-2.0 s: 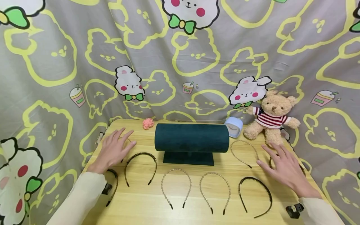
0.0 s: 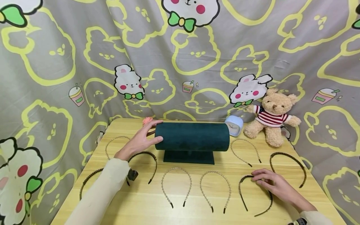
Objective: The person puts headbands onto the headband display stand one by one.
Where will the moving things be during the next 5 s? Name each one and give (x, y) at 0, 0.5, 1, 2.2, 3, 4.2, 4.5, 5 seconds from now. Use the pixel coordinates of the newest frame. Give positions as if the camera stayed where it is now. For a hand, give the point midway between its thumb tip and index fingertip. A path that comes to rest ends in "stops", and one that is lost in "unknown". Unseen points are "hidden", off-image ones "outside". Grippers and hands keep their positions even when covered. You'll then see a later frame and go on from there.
black toothed headband with pink beads: (254, 177) (254, 176) (258, 172) (273, 163) (264, 146) (231, 134) stops
right hand: (256, 183) (257, 181) (263, 179) (276, 163) (267, 144) (234, 125) (232, 125) (231, 126)

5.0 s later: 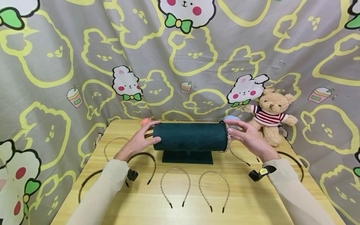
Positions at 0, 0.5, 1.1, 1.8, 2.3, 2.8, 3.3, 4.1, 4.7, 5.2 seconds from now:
black toothed headband with pink beads: (228, 134) (227, 134) (225, 134) (216, 135) (208, 136) (208, 136) (205, 136) (196, 136) (193, 136) (193, 136)
right hand: (228, 125) (228, 127) (225, 129) (216, 129) (207, 129) (207, 131) (205, 132) (195, 132) (194, 131) (218, 128)

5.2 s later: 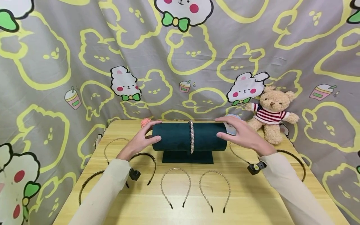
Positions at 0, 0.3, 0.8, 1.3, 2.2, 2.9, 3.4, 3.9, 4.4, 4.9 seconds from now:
thin gold beaded headband: (213, 171) (213, 171) (213, 171) (213, 171) (213, 171) (216, 172) (221, 169) (231, 168) (241, 166) (248, 163)
right hand: (217, 128) (231, 132) (240, 149) (233, 162) (218, 173) (216, 171) (222, 170) (231, 169) (241, 167) (247, 163)

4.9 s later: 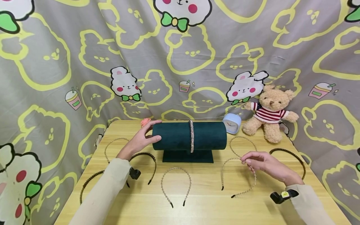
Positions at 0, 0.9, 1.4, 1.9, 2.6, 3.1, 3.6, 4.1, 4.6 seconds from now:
thin gold beaded headband: (247, 162) (251, 162) (245, 145) (231, 135) (222, 135) (221, 135) (220, 134) stops
right hand: (246, 162) (250, 160) (246, 143) (233, 129) (224, 128) (224, 130) (220, 130) (218, 132) (219, 134)

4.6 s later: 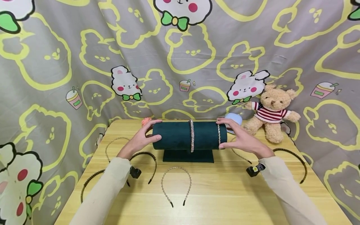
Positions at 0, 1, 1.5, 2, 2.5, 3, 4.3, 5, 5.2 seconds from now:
thin gold beaded headband: (219, 134) (206, 135) (200, 136) stops
right hand: (219, 134) (204, 133) (199, 133) (200, 132) (211, 132) (242, 137) (298, 146) (299, 155) (297, 156)

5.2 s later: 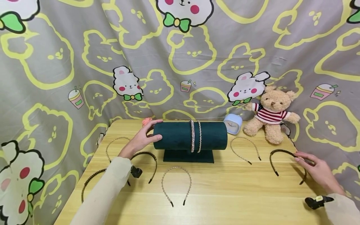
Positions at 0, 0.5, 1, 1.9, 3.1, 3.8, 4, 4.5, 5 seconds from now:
dark brown toothed headband: (291, 153) (291, 154) (291, 153) (293, 157) (295, 164) (300, 156) (300, 156) (300, 154) (293, 146)
right hand: (297, 157) (294, 158) (293, 159) (298, 159) (297, 168) (306, 161) (306, 159) (305, 154) (298, 143)

